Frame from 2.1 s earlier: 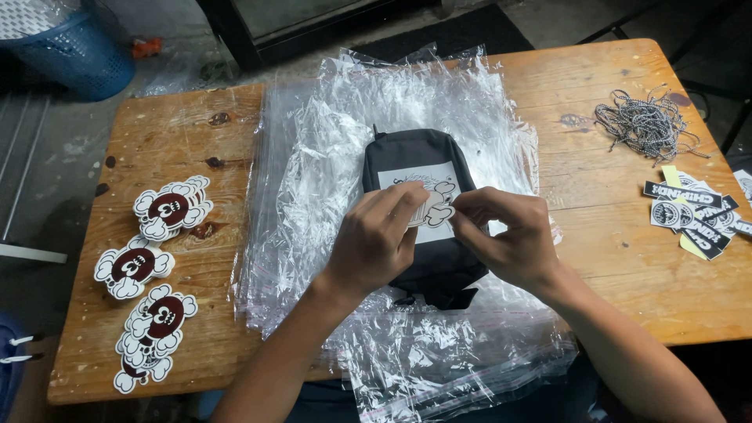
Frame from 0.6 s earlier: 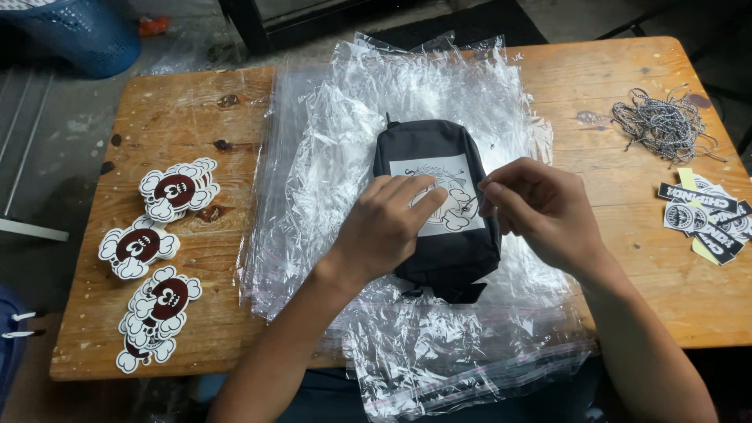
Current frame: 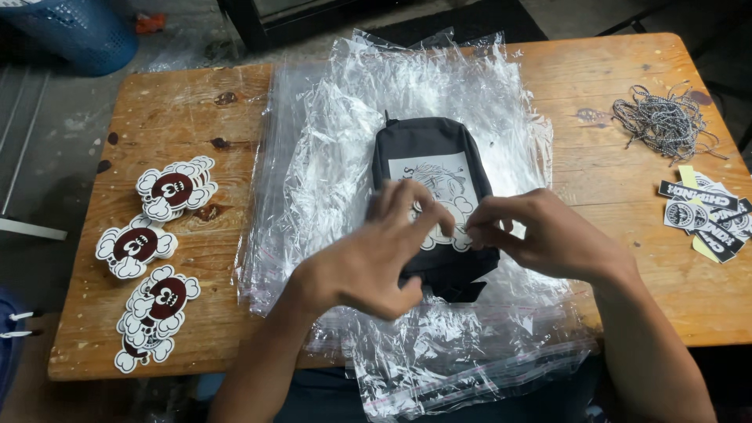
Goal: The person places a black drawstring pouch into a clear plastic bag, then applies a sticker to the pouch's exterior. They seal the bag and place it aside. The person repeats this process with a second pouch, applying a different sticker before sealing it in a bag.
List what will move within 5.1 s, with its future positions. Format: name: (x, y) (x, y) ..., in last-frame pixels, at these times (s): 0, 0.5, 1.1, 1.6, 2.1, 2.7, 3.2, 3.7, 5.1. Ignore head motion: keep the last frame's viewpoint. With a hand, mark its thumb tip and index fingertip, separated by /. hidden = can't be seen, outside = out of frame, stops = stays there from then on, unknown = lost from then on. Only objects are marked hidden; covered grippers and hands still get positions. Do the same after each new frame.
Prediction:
skull-and-crossbones tag with string: (439, 224) (449, 225) (445, 229) (447, 229) (438, 231) (444, 228) (449, 223) stops
left hand: (414, 282)/(448, 229) (447, 269)/(456, 248) (442, 252)/(427, 265) (443, 256)/(436, 271) (421, 274)/(400, 279) (442, 249)/(431, 256) (450, 229)/(443, 239) (434, 218)/(436, 226) (439, 221)/(446, 217)
right hand: (479, 239)/(470, 238) (472, 267)/(468, 269) (457, 271)/(465, 273) (451, 273)/(461, 274) (458, 252)/(452, 254) (472, 227)/(455, 238) (471, 222)/(459, 214) (471, 239)/(467, 239) (459, 218)/(448, 192)

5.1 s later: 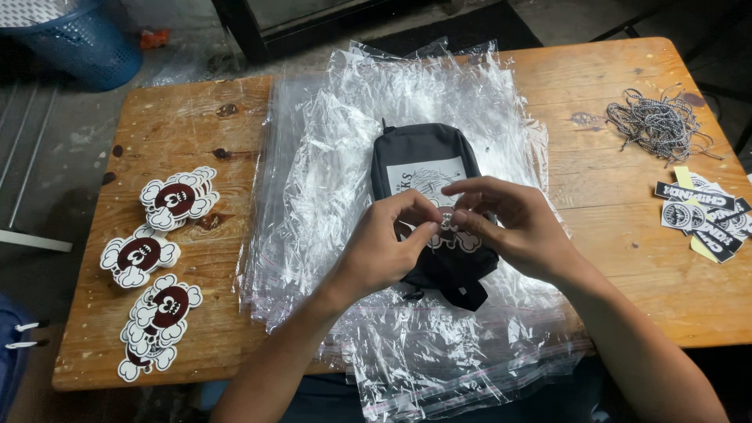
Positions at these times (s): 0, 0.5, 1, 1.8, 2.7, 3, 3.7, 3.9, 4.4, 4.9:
left hand: (435, 225)/(442, 221) (450, 234)/(434, 219) (443, 235)/(428, 218) (438, 238)/(431, 222) (441, 224)/(445, 228) (436, 226)/(438, 231) (441, 230)/(447, 237) (447, 232)/(452, 231) (439, 229)/(447, 231) (438, 225)/(443, 231)
right hand: (453, 221)/(442, 196) (449, 216)/(447, 212) (443, 226)/(439, 228) (451, 240)/(443, 241) (453, 216)/(448, 219) (457, 221)/(453, 220) (454, 240)/(457, 247) (454, 235)/(457, 246) (456, 229)/(455, 226) (448, 228)/(446, 229)

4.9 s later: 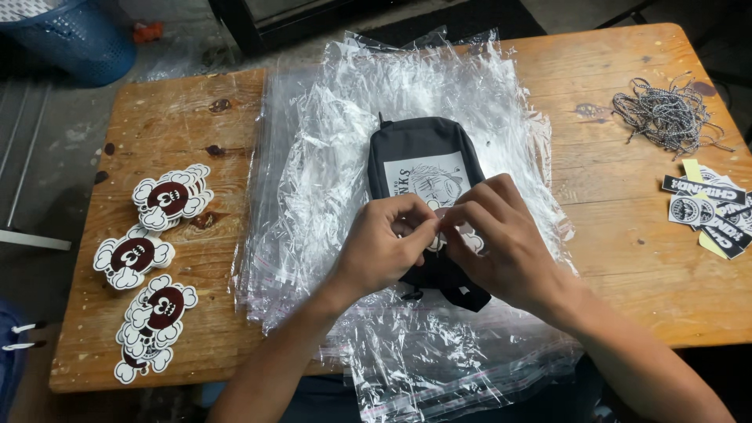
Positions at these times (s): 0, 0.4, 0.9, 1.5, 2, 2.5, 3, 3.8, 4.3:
skull-and-crossbones tag with string: (452, 227) (449, 227) (449, 227) (448, 224) (449, 225) (448, 226) (447, 232) (437, 234) (434, 235)
left hand: (436, 223)/(442, 230) (435, 223)/(437, 228) (443, 226)/(446, 235) (438, 220)/(444, 229) (434, 221)/(440, 224) (435, 225)/(440, 228) (430, 236)/(430, 241) (427, 274)/(421, 282) (421, 245)/(406, 250)
right hand: (446, 227)/(444, 227) (444, 225)/(445, 229) (446, 230)/(450, 229) (451, 229)/(449, 228) (449, 228)/(443, 222) (457, 227)/(457, 234) (463, 258)/(455, 248) (455, 267)/(465, 280) (452, 253)/(447, 256)

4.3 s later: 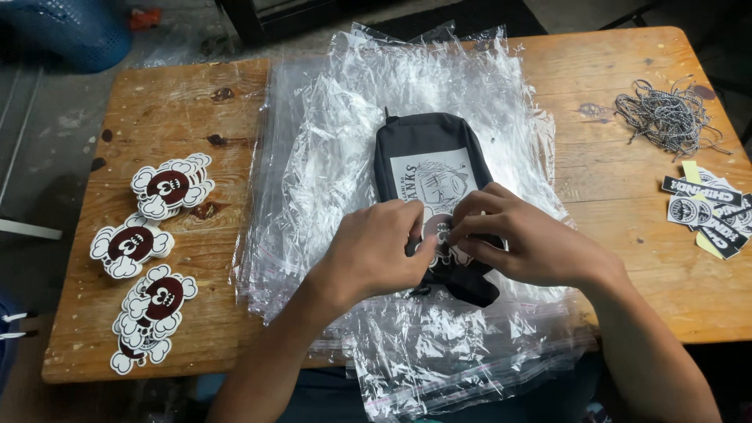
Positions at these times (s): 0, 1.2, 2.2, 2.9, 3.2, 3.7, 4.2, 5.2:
black pouch with white printed patch: (436, 197) (473, 185) (573, 303) (551, 359) (552, 340) (507, 242) (475, 155) (486, 161)
skull-and-crossbones tag with string: (441, 229) (480, 205) (571, 320) (587, 395) (572, 364) (483, 260) (446, 157) (460, 170)
clear plastic bag: (452, 254) (452, 254) (443, 243) (454, 242) (464, 239) (476, 260) (493, 269) (471, 250)
left hand: (428, 238)/(413, 243) (459, 214)/(378, 181) (391, 276)/(388, 270) (411, 262)/(406, 269) (431, 255)/(428, 259) (489, 295)/(487, 304) (485, 326)/(492, 328) (390, 341)/(377, 321)
right hand: (459, 247)/(454, 250) (528, 270)/(547, 202) (639, 348)/(628, 315) (684, 389)/(639, 361) (687, 379)/(636, 341) (571, 308)/(545, 257) (522, 213)/(512, 192) (497, 272)/(526, 238)

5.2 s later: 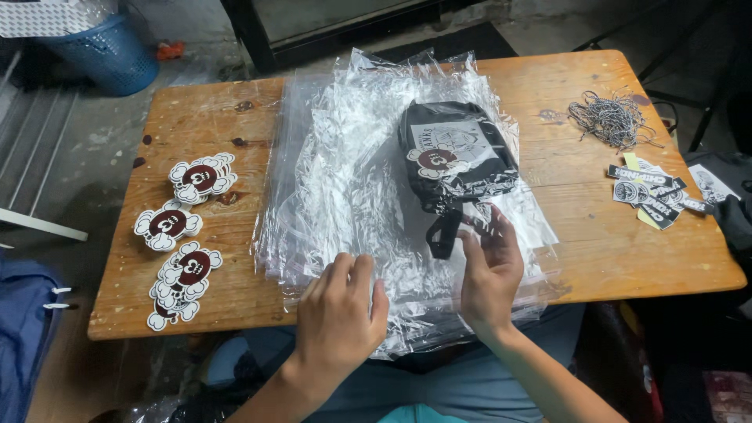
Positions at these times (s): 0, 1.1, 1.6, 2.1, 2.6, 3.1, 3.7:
black pouch with white printed patch: (458, 153) (445, 170) stops
skull-and-crossbones tag with string: (437, 160) (433, 188) stops
clear plastic bag: (447, 221) (440, 223) (436, 227) (427, 208) stops
left hand: (380, 285)/(370, 268) (421, 229)/(404, 167) (414, 237)/(404, 171) (418, 237)/(413, 168) (427, 241)/(428, 193) (421, 242)/(423, 201) (421, 245)/(418, 205)
right hand: (465, 232)/(488, 207) (439, 224)/(454, 157) (442, 235)/(451, 170) (606, 202)/(613, 196) (620, 192)/(638, 194) (613, 199)/(636, 196) (618, 198)/(637, 186)

